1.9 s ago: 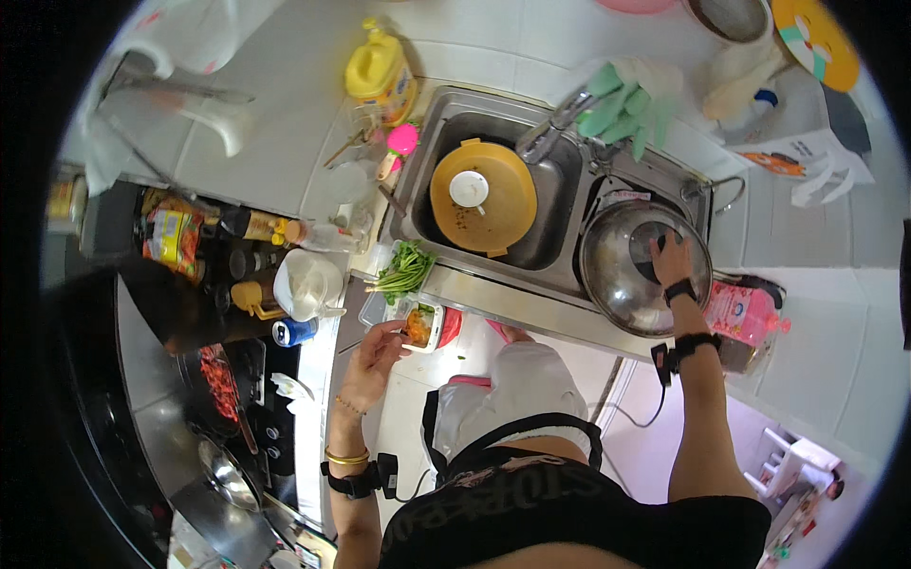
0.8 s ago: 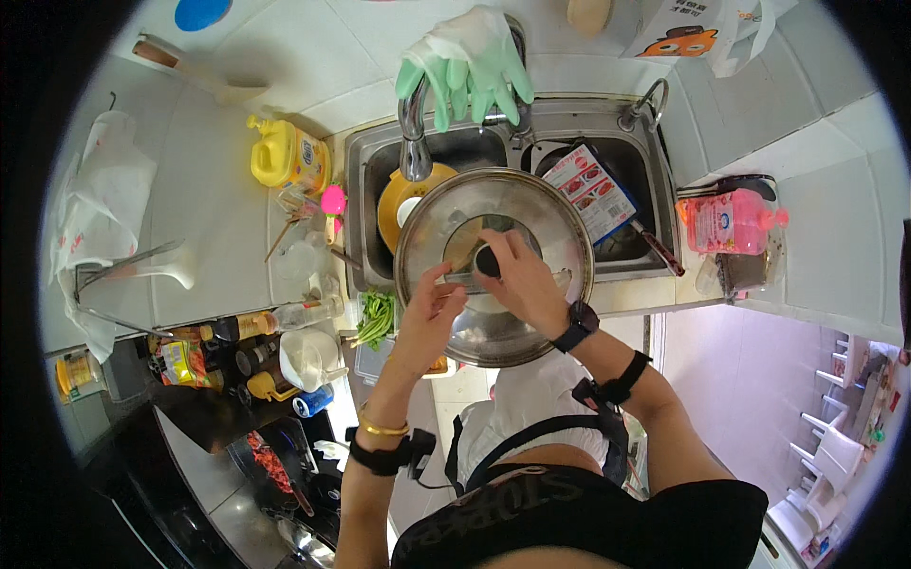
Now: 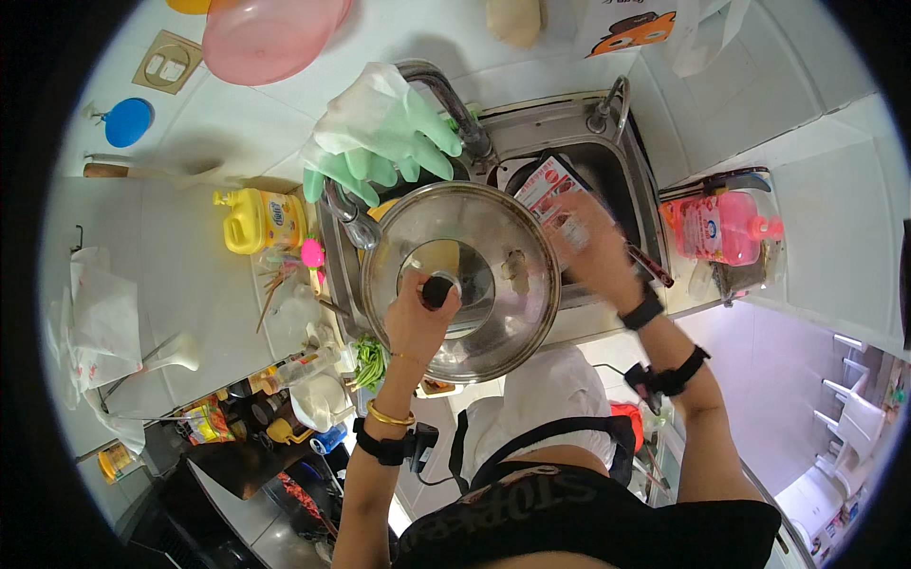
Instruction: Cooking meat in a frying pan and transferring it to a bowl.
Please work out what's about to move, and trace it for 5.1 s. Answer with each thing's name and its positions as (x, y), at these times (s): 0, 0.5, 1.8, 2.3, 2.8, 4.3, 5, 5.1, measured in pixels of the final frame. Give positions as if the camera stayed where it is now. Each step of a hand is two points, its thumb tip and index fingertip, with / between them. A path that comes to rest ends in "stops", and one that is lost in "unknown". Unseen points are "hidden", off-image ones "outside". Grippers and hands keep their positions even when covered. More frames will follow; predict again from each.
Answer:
steel pan lid with black knob: (460, 282) (464, 273) (449, 267) (441, 279) (447, 271) (492, 275) (543, 264) (519, 267)
white seasoning bag with food pictures: (552, 199) hidden (492, 218) (495, 239) (495, 239) (627, 225) (604, 296) (553, 354)
small black packet with red logo: hidden (544, 243) (544, 243) (554, 243) (561, 243) (679, 226) (690, 249) (631, 296)
left hand: (452, 293)/(428, 281) (423, 300)/(407, 293) (382, 310)/(369, 296) (375, 340)/(360, 324) (377, 335)/(361, 317) (501, 294)/(474, 276) (579, 306)/(561, 288) (572, 360)/(561, 347)
right hand: (547, 240)/(552, 213) (561, 281)/(557, 261) (512, 255)/(517, 247) (545, 270)/(547, 270) (574, 261)/(576, 255) (678, 258)/(690, 233) (698, 282)/(701, 252) (658, 312)/(658, 291)

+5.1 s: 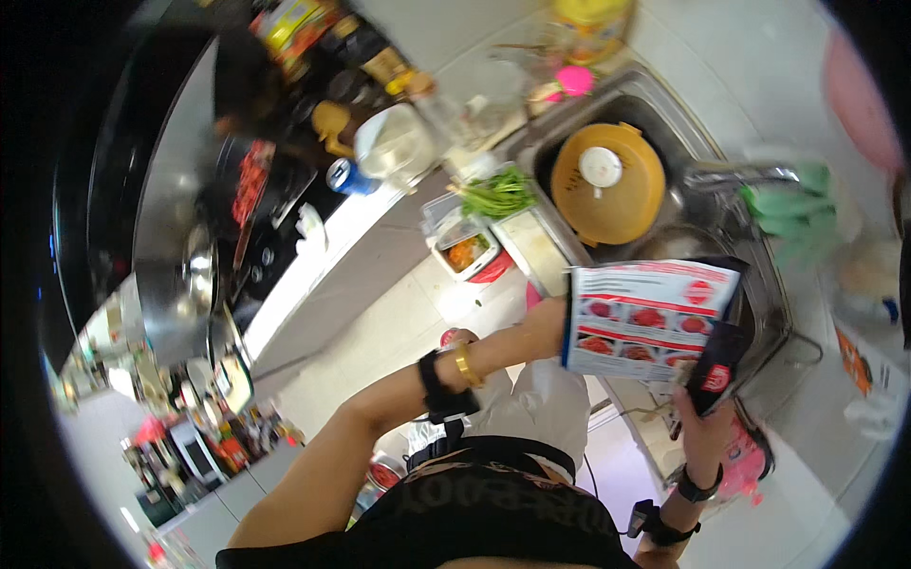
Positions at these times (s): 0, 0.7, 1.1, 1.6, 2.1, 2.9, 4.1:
steel pan lid with black knob: (680, 248) (687, 324) (687, 324) (687, 324) (687, 324) (687, 324) hidden
white seasoning bag with food pictures: (648, 320) (510, 260) (507, 255) (516, 272) (504, 255) (470, 284) (470, 284)
small black packet with red logo: (717, 368) (544, 246) (528, 244) (513, 271) (493, 269) (474, 295) (474, 295)
spatula with brown wooden handle: (242, 245) (242, 245) (242, 245) (242, 245) (242, 245) (242, 245) (386, 150)
left hand: (582, 330)/(588, 312) (433, 426)/(431, 418) (443, 438)/(431, 429) (426, 419)/(416, 408) (417, 424)/(416, 414) (406, 332)/(403, 315) (367, 393)/(357, 381)
right hand: (678, 393)/(691, 385) (547, 271)/(552, 259) (526, 258)/(529, 238) (524, 266)/(526, 254) (516, 267)/(517, 251) (556, 262)/(558, 258) (446, 93)/(452, 100)

